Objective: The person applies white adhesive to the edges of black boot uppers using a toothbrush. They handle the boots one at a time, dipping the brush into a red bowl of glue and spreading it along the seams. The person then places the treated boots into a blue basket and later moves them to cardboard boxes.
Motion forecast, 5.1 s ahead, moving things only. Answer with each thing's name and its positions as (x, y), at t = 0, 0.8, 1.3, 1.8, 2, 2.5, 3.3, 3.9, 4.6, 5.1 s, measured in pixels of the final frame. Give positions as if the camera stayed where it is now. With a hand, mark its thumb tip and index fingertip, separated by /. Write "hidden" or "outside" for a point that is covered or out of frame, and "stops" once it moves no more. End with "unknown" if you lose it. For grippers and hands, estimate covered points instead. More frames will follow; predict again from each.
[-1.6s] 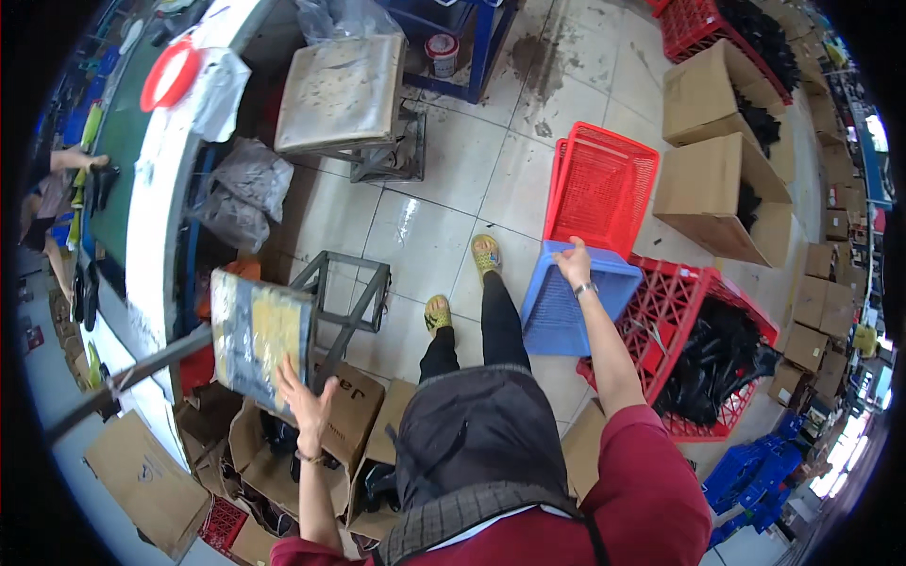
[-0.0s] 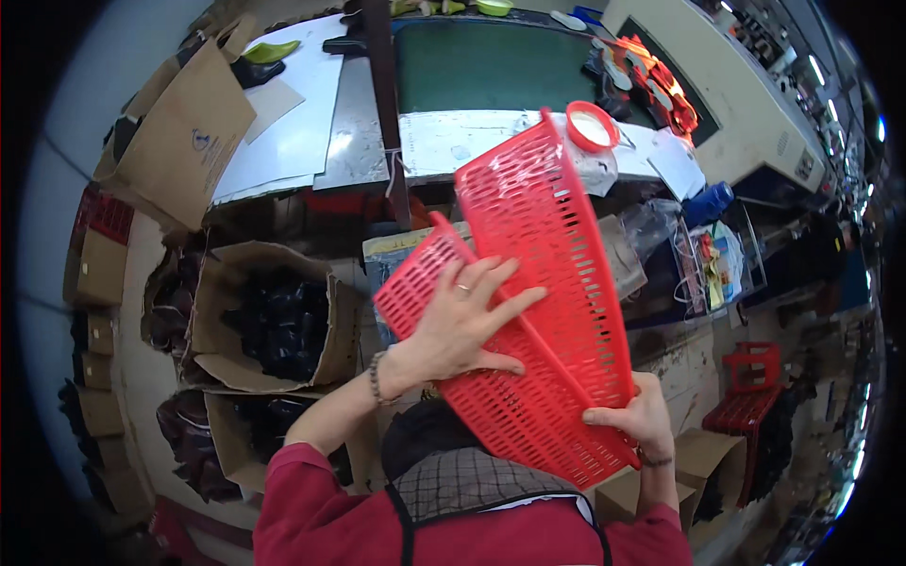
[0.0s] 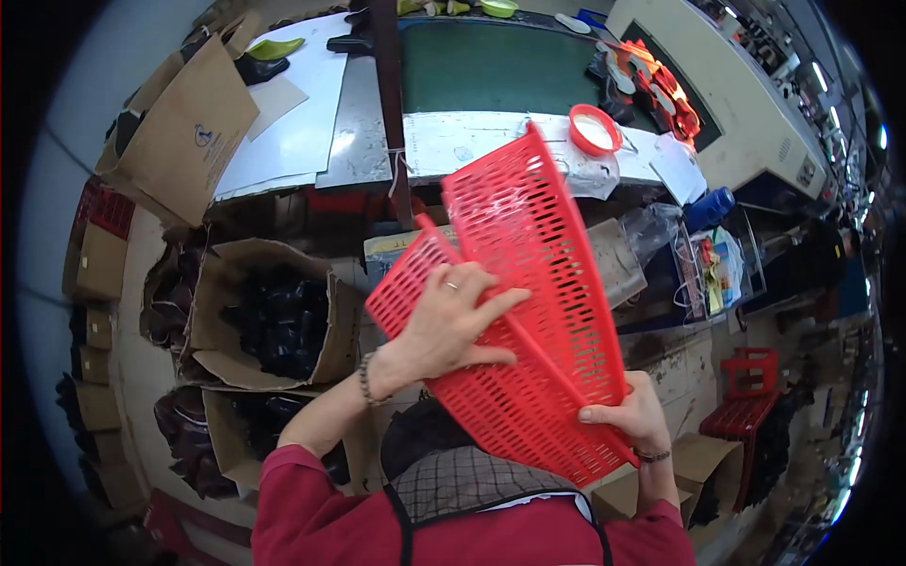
red plastic basket: (538, 262) (440, 101) (432, 113) stops
red plastic basket: (484, 382) (435, 290) (406, 334) (449, 280) stops
purple and white toothbrush: (626, 140) (626, 140) (625, 121) (638, 150) (663, 195) (596, 179) (612, 262) (642, 319) (624, 299) (632, 315)
crumpled white rag: (464, 156) (464, 156) (464, 156) (464, 156) (524, 153) (594, 154) (613, 237) (565, 212) (540, 213) (597, 244)
left hand: (511, 359)/(520, 293) (431, 343)/(408, 334) (412, 414)/(407, 386) (563, 164)/(557, 147) (524, 140)/(516, 127) (571, 151)/(580, 151) (605, 224)/(607, 239) (576, 216)/(568, 207) (578, 216)/(571, 211) (624, 223)/(617, 227)
right hand: (584, 407)/(586, 388) (480, 140)/(482, 140) (629, 126)/(628, 115) (639, 156)/(636, 156) (660, 204)/(660, 212) (611, 178)/(606, 178) (629, 257)/(625, 269) (651, 314)/(645, 316) (632, 301)/(625, 305) (645, 312)/(638, 314)

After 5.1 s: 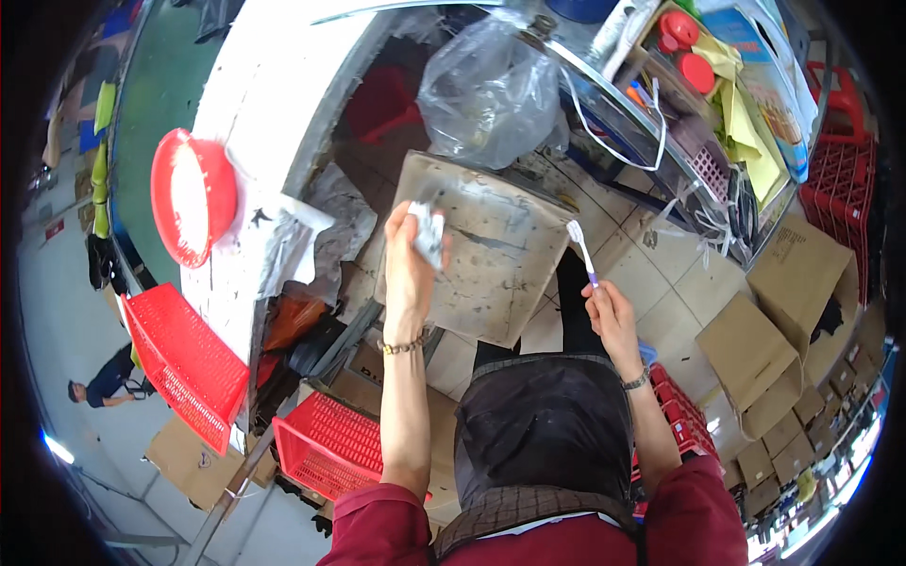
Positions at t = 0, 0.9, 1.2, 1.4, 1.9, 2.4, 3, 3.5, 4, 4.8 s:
purple and white toothbrush: (587, 266) (564, 288) (552, 295) (547, 291) (539, 282) outside hidden hidden hidden hidden
left hand: (405, 215)/(414, 202) (530, 254)/(529, 231) (510, 256)/(505, 232) (500, 252)/(497, 234) (484, 221)/(479, 208) unknown
right hand: (597, 288)/(585, 295) (581, 317)/(557, 332) (575, 325)/(552, 345) (565, 323)/(545, 336) (560, 324)/(558, 317) outside unknown

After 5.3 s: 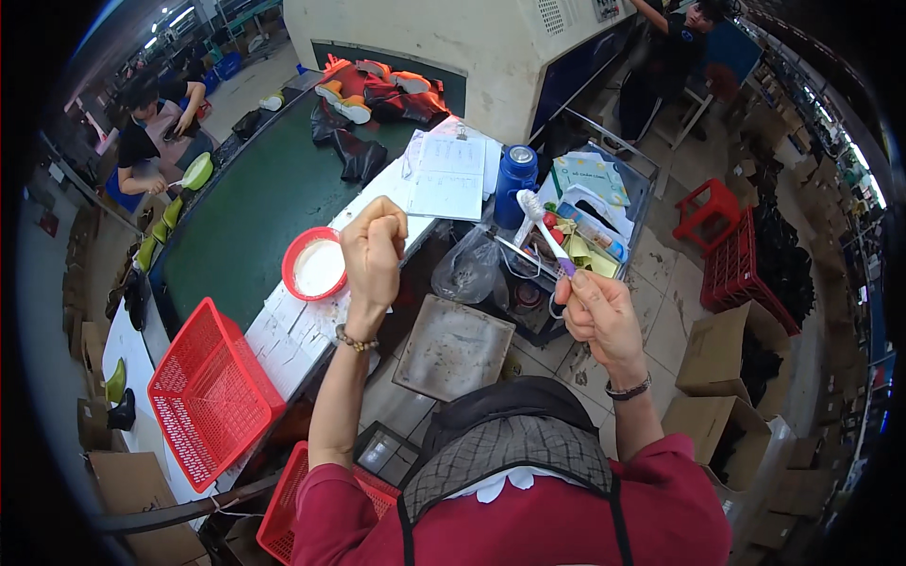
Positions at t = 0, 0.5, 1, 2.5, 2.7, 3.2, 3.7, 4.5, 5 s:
purple and white toothbrush: (555, 248) (532, 262) (522, 268) (527, 254) (551, 262) (536, 274) (538, 325) hidden hidden
left hand: (386, 218)/(397, 239) (469, 237)/(465, 218) (473, 226)/(473, 227) (501, 228)/(497, 239) (418, 201)/(425, 212) (501, 249)/(501, 238) (443, 296)/(439, 299) (430, 401)/(437, 407) (461, 373)/(453, 358)
right hand: (580, 275)/(561, 299) (549, 295)/(535, 293) (534, 294)/(531, 285) (537, 283)/(539, 283) (562, 289)/(549, 298) (544, 297)/(548, 291) (547, 334)/(548, 337) (522, 312)/(524, 309) (493, 341)/(478, 356)

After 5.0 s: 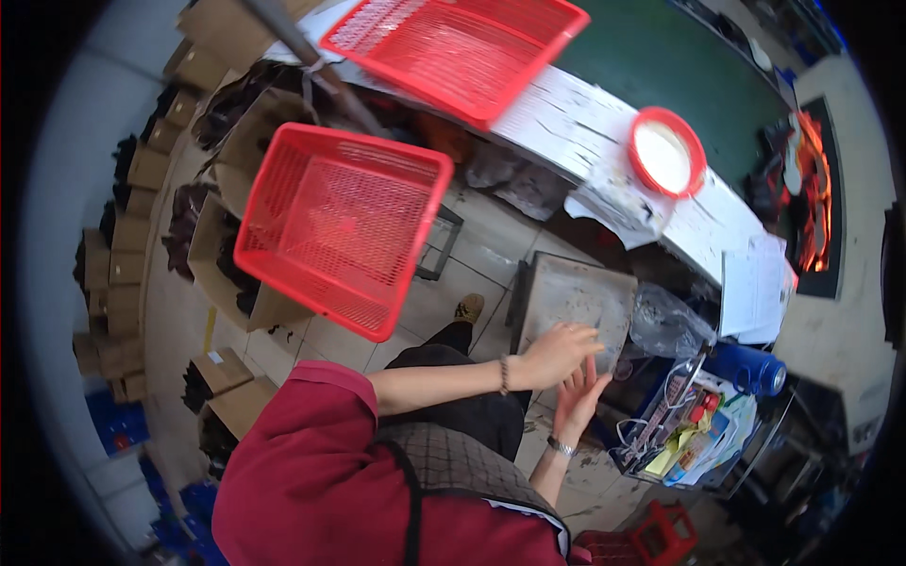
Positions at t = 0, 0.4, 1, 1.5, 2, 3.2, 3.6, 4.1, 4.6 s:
red plastic basket: (453, 50) (453, 50) (453, 50) (453, 50) (453, 50) (453, 50) (453, 50) (447, 35) (330, 53)
left hand: (583, 356)/(599, 343) (362, 353)/(366, 365) (333, 411)/(339, 399) (269, 355)/(273, 305) (218, 293)/(249, 215) (513, 205)/(518, 196) (351, 232)/(423, 209) (164, 344)/(181, 307) (234, 239)/(241, 231)
right hand: (610, 376)/(586, 355) (523, 327)/(516, 322) (446, 427)/(455, 425) (291, 398)/(303, 334) (222, 300)/(244, 236) (624, 208)/(611, 202) (413, 146)/(426, 112) (484, 69)/(492, 31) (271, 197)/(281, 156)

